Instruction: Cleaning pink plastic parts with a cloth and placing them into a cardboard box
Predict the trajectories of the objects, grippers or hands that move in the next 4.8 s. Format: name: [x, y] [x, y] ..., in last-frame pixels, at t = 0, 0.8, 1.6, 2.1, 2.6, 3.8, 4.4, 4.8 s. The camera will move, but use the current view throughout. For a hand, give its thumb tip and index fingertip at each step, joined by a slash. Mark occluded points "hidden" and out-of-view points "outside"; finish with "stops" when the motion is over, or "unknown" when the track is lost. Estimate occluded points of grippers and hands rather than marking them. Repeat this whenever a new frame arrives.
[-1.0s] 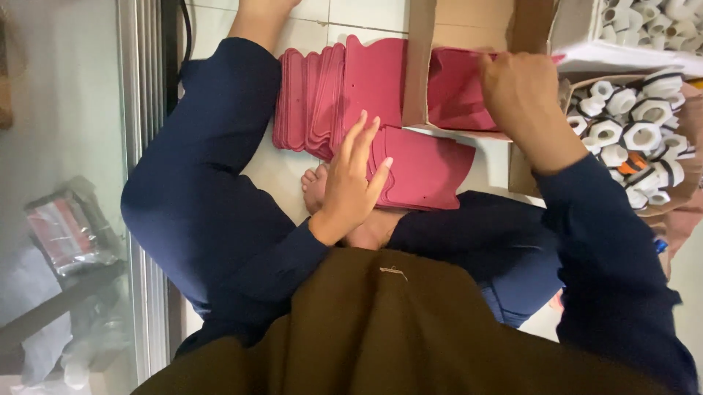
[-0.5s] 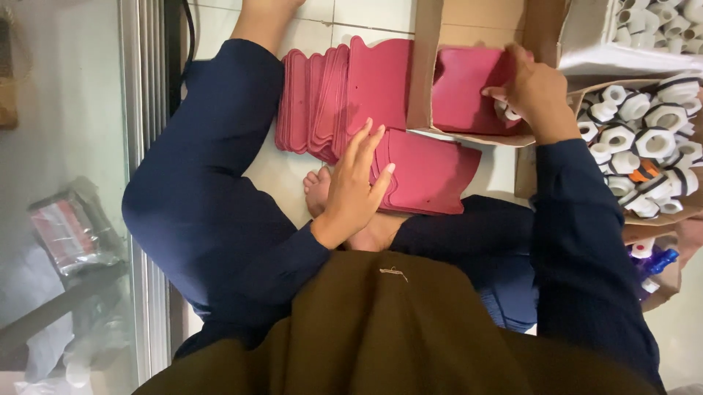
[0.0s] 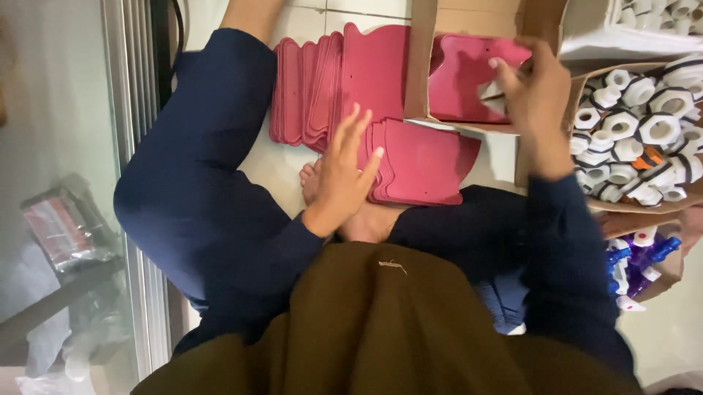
pink plastic scraper plate: [472, 77] [468, 93] stops
pink plastic scraper plate: [426, 163] [423, 167] [390, 180] [382, 186] [388, 156] [409, 167] [416, 167] [416, 178]
beige cleaning cloth: [493, 97] [394, 174] [401, 155] [400, 150] [371, 154] [405, 134] [372, 150] [387, 133]
left hand: [379, 151]/[369, 113] [368, 145]/[356, 109] [387, 143]/[404, 144] [373, 137]/[403, 140] [344, 127]/[398, 137] [348, 153]/[323, 148] [346, 133]/[403, 141] [359, 131]/[399, 150]
right hand: [489, 68]/[515, 53] [386, 198]/[397, 160] [406, 160]/[408, 124] [389, 168]/[414, 123] [359, 187]/[356, 150] [393, 158]/[401, 117] [360, 177]/[360, 140] [365, 166]/[369, 128]

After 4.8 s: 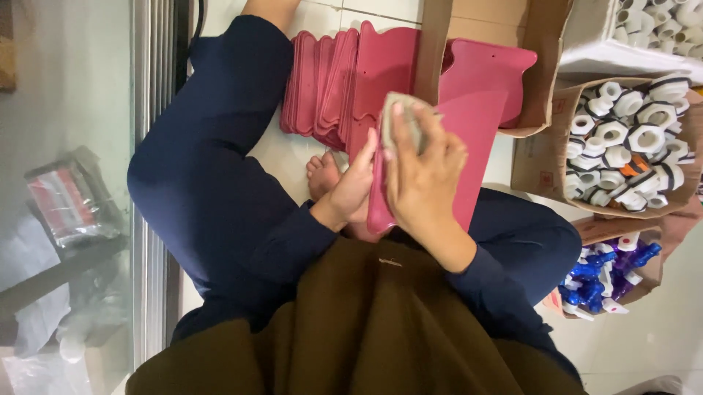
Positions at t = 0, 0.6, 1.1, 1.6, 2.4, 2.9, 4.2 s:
pink plastic scraper plate: [439, 159] [416, 151] [400, 118] [373, 100] [468, 133] [433, 118] [450, 130]
beige cleaning cloth: [405, 122] [453, 122] [440, 139] [442, 151] [421, 154] [406, 156] [401, 141]
left hand: [377, 120]/[415, 139] [379, 116]/[421, 136] [347, 99]/[394, 100] [309, 93]/[355, 82] [382, 142]/[379, 107] [376, 137]/[383, 130] [376, 149]/[396, 156]
right hand: [382, 153]/[388, 117] [427, 144]/[444, 109] [419, 160]/[433, 127] [433, 172]/[439, 139] [500, 167]/[498, 143] [390, 177]/[401, 133] [417, 153]/[429, 123]

